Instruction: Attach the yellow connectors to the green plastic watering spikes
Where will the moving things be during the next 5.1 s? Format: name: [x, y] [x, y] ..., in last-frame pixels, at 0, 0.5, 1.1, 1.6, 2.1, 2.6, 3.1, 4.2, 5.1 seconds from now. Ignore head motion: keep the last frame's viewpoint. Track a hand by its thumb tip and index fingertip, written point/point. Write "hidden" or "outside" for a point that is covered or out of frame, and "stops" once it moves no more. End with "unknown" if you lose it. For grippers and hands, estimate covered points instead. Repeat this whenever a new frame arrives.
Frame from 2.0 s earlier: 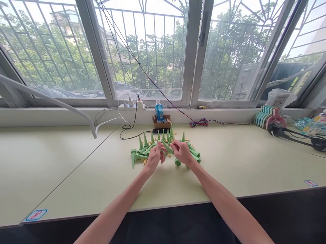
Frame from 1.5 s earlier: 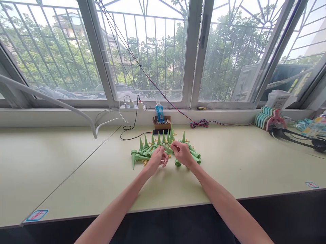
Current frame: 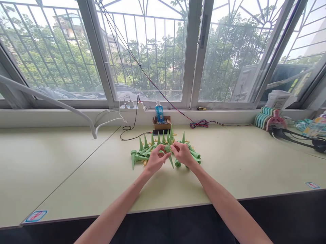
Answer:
green plastic watering spike: [169, 153] [169, 152] [168, 150] stops
left hand: [172, 154]/[167, 150] [170, 149]/[166, 146] [165, 145]/[169, 159] [165, 145]/[169, 158] [166, 146]/[170, 156] [170, 149]/[169, 153] [172, 153]/[168, 151] [172, 152]/[167, 150] [166, 145]/[170, 159]

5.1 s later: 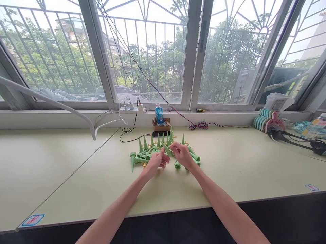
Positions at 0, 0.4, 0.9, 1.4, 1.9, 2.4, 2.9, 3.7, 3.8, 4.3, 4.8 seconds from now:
left hand: [166, 147]/[169, 161] [166, 148]/[169, 159] [168, 149]/[169, 158] [170, 153]/[167, 155] [171, 153]/[166, 153] [170, 153]/[166, 151] [171, 153]/[166, 149] [168, 149]/[170, 159] [168, 149]/[170, 159] [164, 147]/[168, 161] [164, 147]/[169, 162]

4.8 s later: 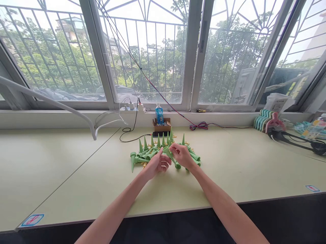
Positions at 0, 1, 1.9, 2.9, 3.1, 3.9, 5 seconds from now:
left hand: [164, 147]/[169, 162] [165, 147]/[170, 160] [164, 147]/[171, 160] [164, 147]/[171, 159] [164, 147]/[171, 159] [164, 147]/[171, 156] [168, 150]/[170, 154]

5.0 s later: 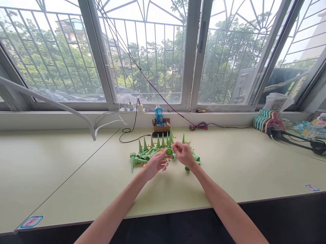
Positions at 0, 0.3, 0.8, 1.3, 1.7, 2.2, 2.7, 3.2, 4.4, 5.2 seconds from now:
left hand: [167, 150]/[170, 155] [168, 151]/[170, 156] [171, 155]/[171, 149] [172, 157]/[169, 147] [171, 157]/[169, 147] [169, 151]/[168, 149] [168, 150]/[171, 160] [171, 155]/[167, 160] [166, 149]/[170, 161] [166, 148]/[171, 156]

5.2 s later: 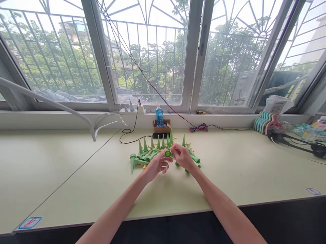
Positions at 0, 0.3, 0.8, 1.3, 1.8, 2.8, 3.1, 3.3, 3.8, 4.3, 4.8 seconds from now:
left hand: [166, 149]/[171, 158] [170, 154]/[169, 158] [172, 157]/[169, 156] [171, 157]/[170, 153] [172, 157]/[166, 158] [165, 150]/[166, 160] [166, 151]/[166, 158] [167, 152]/[167, 157] [171, 155]/[169, 153] [173, 160]/[170, 152] [173, 161]/[171, 153]

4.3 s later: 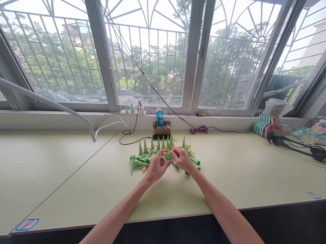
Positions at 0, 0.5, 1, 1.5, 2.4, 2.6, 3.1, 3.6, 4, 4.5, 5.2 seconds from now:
green plastic watering spike: [170, 159] [170, 158] [170, 159] [168, 156] [167, 153] [167, 153] [166, 153] [167, 154] [167, 156] [168, 158] [169, 160]
left hand: [173, 162]/[170, 153] [173, 163]/[171, 154] [169, 153]/[167, 153] [164, 150]/[169, 166] [172, 159]/[168, 160] [171, 159]/[169, 158] [170, 156]/[168, 158] [160, 148]/[165, 155] [166, 152]/[166, 163] [169, 153]/[166, 157] [172, 160]/[168, 157]

